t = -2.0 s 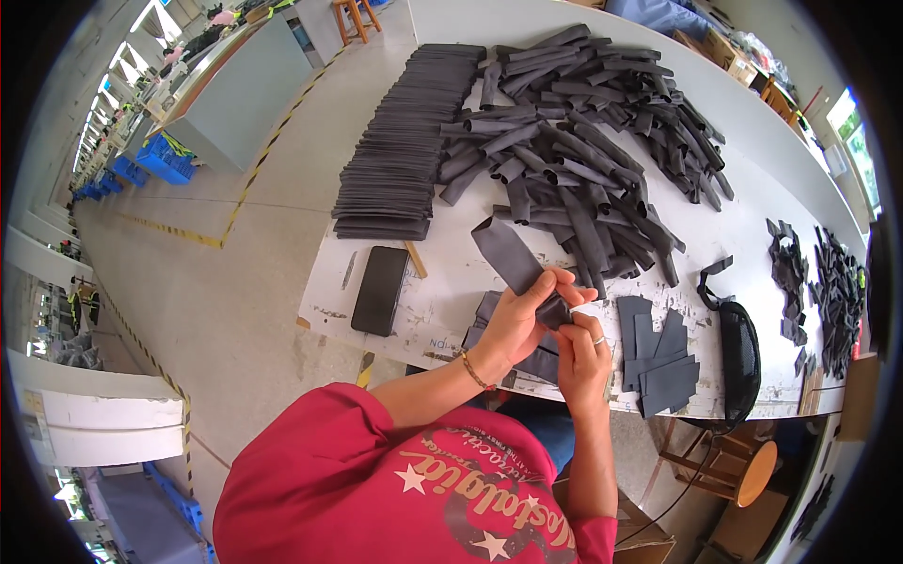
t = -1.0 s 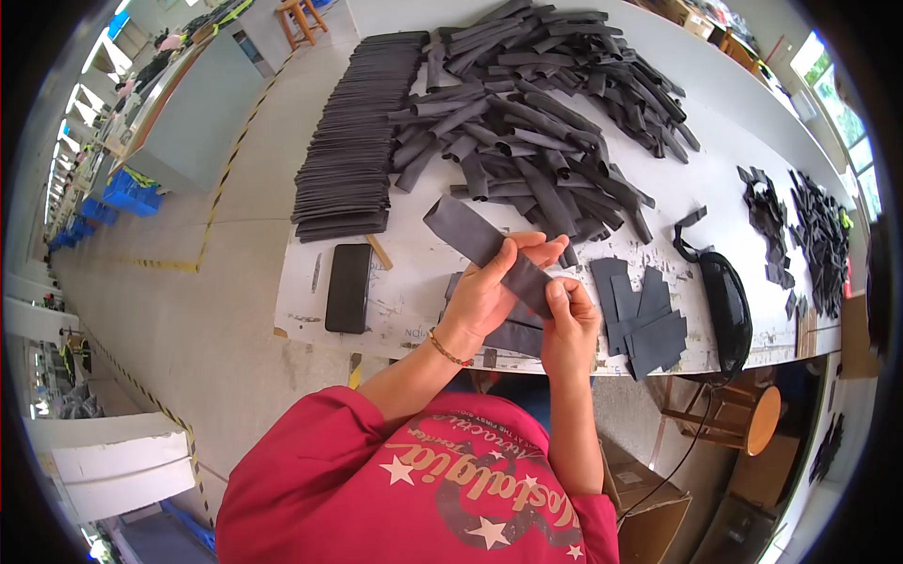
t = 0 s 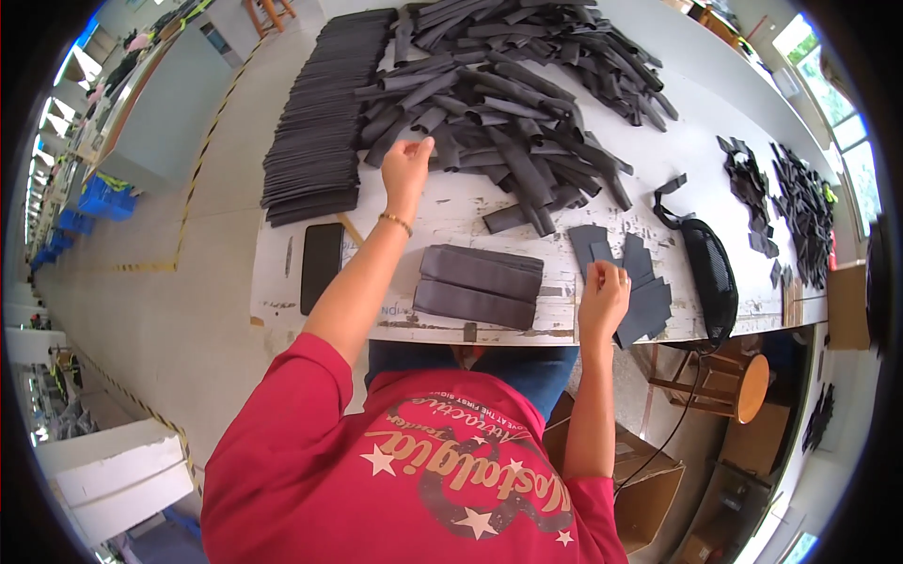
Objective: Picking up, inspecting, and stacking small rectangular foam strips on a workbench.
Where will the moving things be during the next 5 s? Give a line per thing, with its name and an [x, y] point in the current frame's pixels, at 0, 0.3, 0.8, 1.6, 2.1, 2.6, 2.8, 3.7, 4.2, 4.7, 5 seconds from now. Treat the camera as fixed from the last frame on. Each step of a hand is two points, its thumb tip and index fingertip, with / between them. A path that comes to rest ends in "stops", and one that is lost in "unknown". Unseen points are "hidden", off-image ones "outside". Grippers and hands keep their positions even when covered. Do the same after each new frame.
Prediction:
dark gray fabric sleeve: [446, 147] [446, 149] [448, 159] [474, 199] [482, 204] [454, 187] [448, 176] [445, 211] [445, 223] [447, 221] [454, 226]
flat black rectangular foam strip: [588, 248] [589, 249] [550, 240] [536, 251] [529, 253] [522, 256] [499, 263] [505, 270] hidden hidden hidden
left hand: [436, 144]/[425, 153] [450, 149]/[438, 155] [453, 186]/[459, 174] [481, 212]/[491, 202] [489, 216]/[499, 202] [503, 224]/[498, 194] [504, 208]/[518, 213] [479, 204]/[501, 204] [483, 227]/[509, 224] [484, 226]/[513, 223] [473, 213]/[507, 207]
right hand: [591, 268]/[598, 268] [595, 265]/[599, 267] [555, 236]/[565, 227] [532, 258]/[540, 240] [537, 259]/[541, 243] [514, 260]/[536, 231] [499, 273]/[523, 250] [516, 289]/[522, 281] [513, 287]/[519, 288] [508, 286]/[517, 284] [525, 274]/[532, 274]

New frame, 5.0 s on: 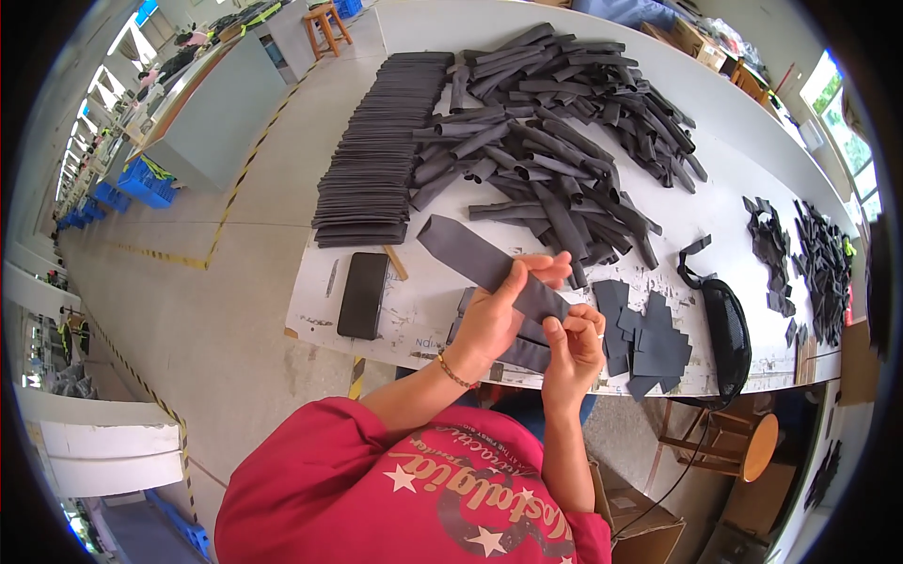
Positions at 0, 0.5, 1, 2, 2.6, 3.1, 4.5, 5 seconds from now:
dark gray fabric sleeve: [494, 271] [519, 278] [506, 274] [520, 352] stops
dark gray fabric sleeve: [504, 210] [504, 210] [504, 210] [504, 210] [508, 234] [505, 246] [578, 253] [616, 262]
flat black rectangular foam strip: hidden [610, 301] [610, 301] [610, 301] [608, 299] [602, 304] [634, 301] [705, 342]
left hand: [512, 260]/[542, 258] [482, 241]/[507, 229] [506, 254]/[530, 248] [514, 233]/[512, 228] [504, 223]/[500, 220] [503, 254]/[505, 240] [577, 281]/[575, 269] [614, 271]/[614, 266]
right hand: [552, 320]/[559, 320] [568, 314]/[568, 316] [548, 313]/[553, 320] [594, 327]/[601, 330] [594, 314]/[607, 312] [607, 321]/[607, 318] [629, 314]/[646, 293] [694, 345]/[712, 333]

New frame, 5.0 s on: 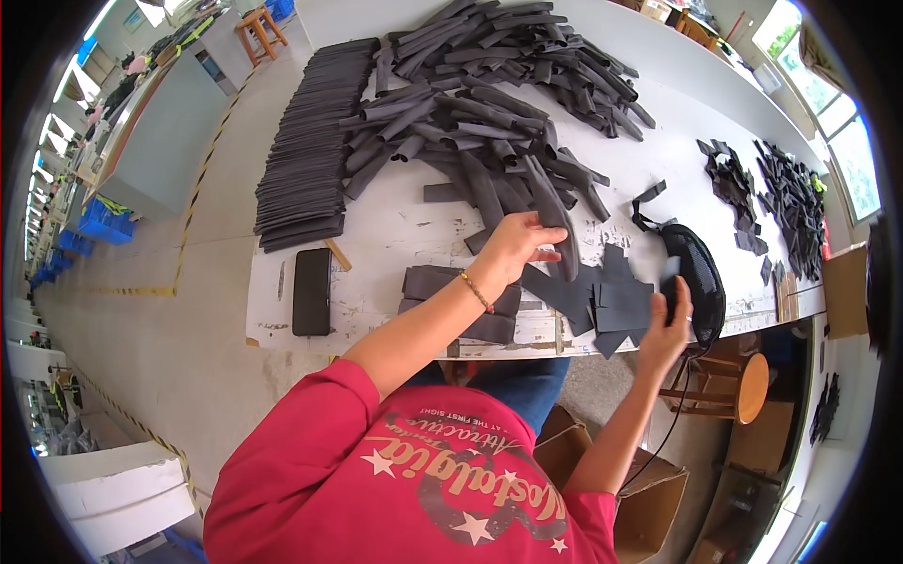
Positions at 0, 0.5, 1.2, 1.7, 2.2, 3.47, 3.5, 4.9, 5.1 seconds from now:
dark gray fabric sleeve: [552, 217] [481, 209] [473, 219] [431, 210] [428, 226] [423, 223] [425, 225] [431, 239] [430, 243]
flat black rectangular foam strip: [669, 289] [538, 284] [531, 266] [504, 276] [482, 279] [487, 286] [486, 285] hidden hidden
left hand: [559, 228]/[560, 223] [493, 204]/[502, 208] [490, 218]/[498, 210] [497, 228]/[506, 203] [481, 231]/[500, 235] [470, 230]/[487, 234] [472, 236]/[490, 240] [457, 226]/[483, 228] [457, 232]/[483, 233]
right hand: [659, 294]/[677, 279] [546, 304]/[552, 278] [549, 280]/[550, 261] [505, 283]/[525, 244] [481, 284]/[490, 266] [497, 306]/[500, 302] [495, 303]/[498, 300] [489, 300]/[495, 297] [487, 298]/[493, 295]

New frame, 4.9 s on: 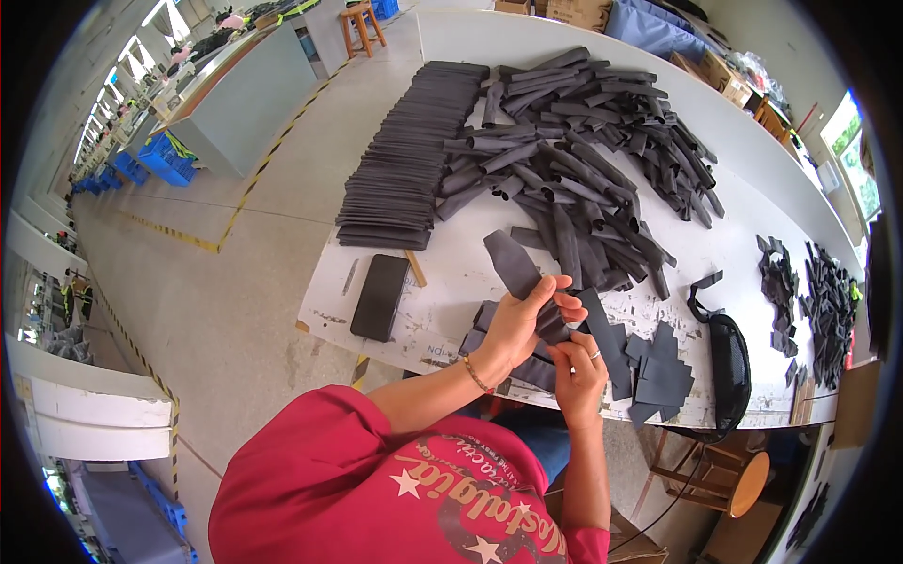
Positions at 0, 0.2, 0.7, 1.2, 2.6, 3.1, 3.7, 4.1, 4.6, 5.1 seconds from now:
dark gray fabric sleeve: [525, 282] [522, 286] [519, 285] [522, 281] [536, 321] [526, 369] stops
dark gray fabric sleeve: [567, 244] [567, 244] [567, 244] [567, 244] [567, 244] [567, 244] [572, 246] [557, 251] [564, 271] [541, 255]
flat black rectangular foam strip: [607, 336] [607, 336] [607, 336] [607, 336] [607, 336] [607, 336] [636, 307] [627, 326] [601, 337] [613, 351]
left hand: [547, 276]/[566, 283] [546, 281]/[565, 287] [541, 281]/[564, 285] [535, 271]/[566, 273] [509, 281]/[517, 279] [544, 244]/[537, 247] [574, 253]/[554, 251] [544, 250]/[543, 250] [550, 272]/[557, 268] [541, 266]/[549, 256]
right hand: [553, 350]/[560, 348] [553, 348]/[560, 346] [550, 343]/[558, 341] [552, 331]/[561, 335] [587, 339]/[580, 346] [590, 336]/[598, 337] [631, 323]/[637, 310] [594, 346]/[610, 337] [569, 346]/[580, 319] [587, 358]/[605, 329]

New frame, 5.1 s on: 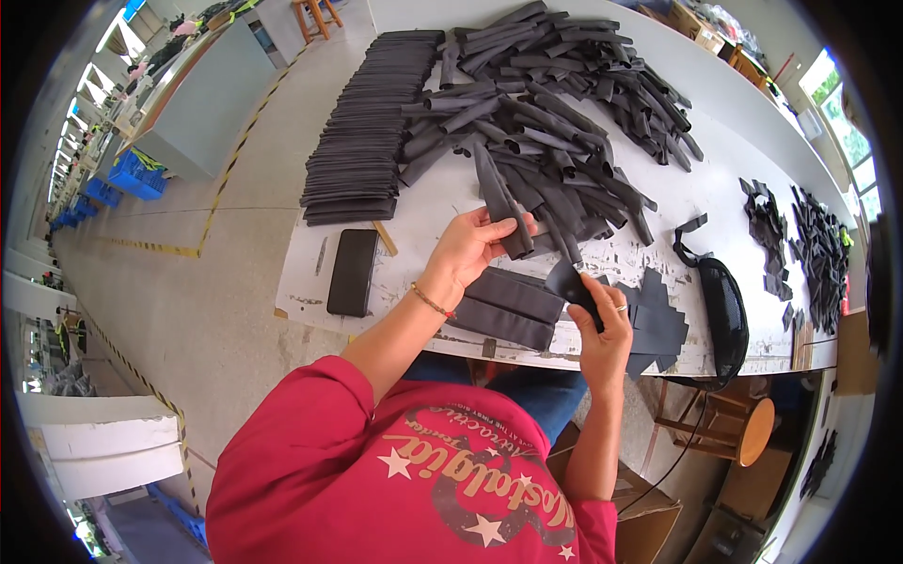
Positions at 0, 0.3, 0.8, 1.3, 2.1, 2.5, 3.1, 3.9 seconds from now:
dark gray fabric sleeve: [499, 202] [507, 208] [504, 216] [501, 215] [477, 227] [471, 223] [478, 234] [478, 238]
flat black rectangular foam strip: [573, 289] [540, 284] [537, 274] [547, 265] [531, 293] [529, 282] hidden hidden
left hand: [511, 219]/[519, 209] [519, 218]/[519, 216] [522, 220]/[519, 219] [530, 228]/[521, 217] [519, 226]/[533, 233] [528, 242]/[552, 245] [506, 227]/[533, 226] [516, 246]/[541, 238]
right hand: [571, 310]/[586, 278] [550, 307]/[554, 277] [559, 294]/[558, 272] [572, 284]/[566, 265] [530, 296]/[542, 282] [530, 298]/[536, 286] [539, 297]/[546, 296] [525, 293]/[531, 290]

